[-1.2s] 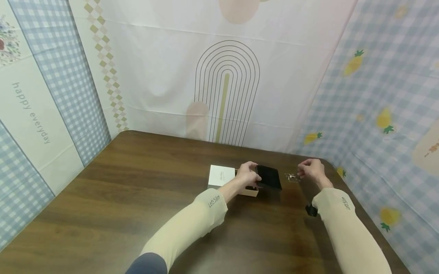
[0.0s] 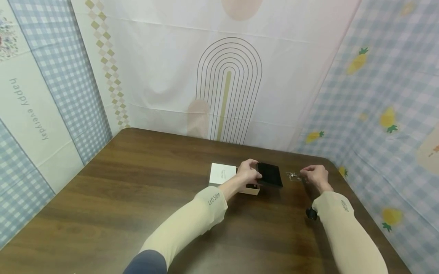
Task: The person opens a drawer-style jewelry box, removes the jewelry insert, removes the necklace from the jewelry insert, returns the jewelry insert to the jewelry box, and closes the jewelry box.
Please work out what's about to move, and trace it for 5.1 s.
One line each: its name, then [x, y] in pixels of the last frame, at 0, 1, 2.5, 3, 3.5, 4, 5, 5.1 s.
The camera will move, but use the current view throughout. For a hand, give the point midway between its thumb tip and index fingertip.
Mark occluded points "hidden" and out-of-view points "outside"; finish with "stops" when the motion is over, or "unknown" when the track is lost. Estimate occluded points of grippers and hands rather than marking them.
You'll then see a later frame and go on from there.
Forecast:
black square jewelry insert: [270, 174] [270, 174] [267, 170] [266, 166] [266, 165] [268, 165] [273, 165] [273, 166]
left hand: [262, 169] [262, 169] [260, 165] [259, 161] [259, 160] [261, 160] [244, 159] [241, 166]
right hand: [303, 171] [305, 175] [302, 159] [290, 157] [281, 162] [279, 168] [283, 167] [283, 167]

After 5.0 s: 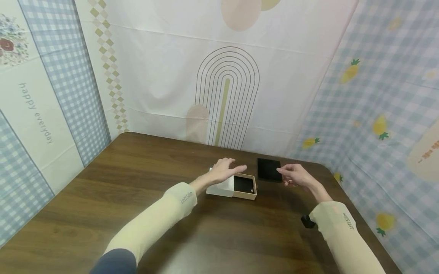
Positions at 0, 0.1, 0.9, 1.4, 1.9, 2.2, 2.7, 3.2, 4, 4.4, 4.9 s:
black square jewelry insert: [270, 170] [270, 171] [270, 173] [267, 175] [263, 177] [260, 178] [259, 179] [257, 179] stops
left hand: [242, 164] [239, 170] [226, 185] stops
right hand: [279, 171] [279, 171] [281, 175] [277, 176] [273, 178] [271, 178] [271, 180] [269, 180] stops

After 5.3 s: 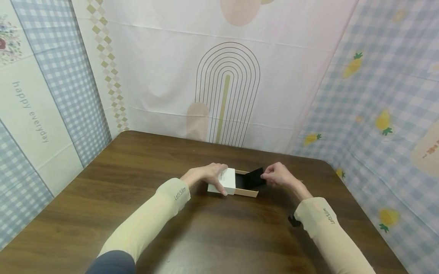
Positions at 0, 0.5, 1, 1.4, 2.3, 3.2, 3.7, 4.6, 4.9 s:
black square jewelry insert: [254, 179] [252, 179] [250, 180] [248, 180] [246, 181] stops
right hand: [265, 178] [263, 179] [261, 180] [259, 180] [256, 182] [256, 179] [261, 182] stops

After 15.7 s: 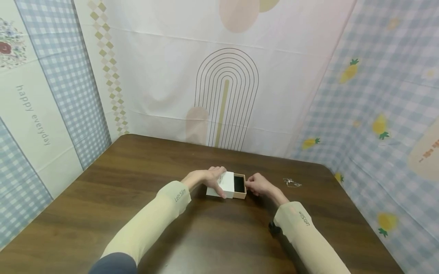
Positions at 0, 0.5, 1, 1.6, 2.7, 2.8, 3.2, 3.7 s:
right hand: [249, 187] [248, 187] [246, 187] [244, 187] [242, 187] stops

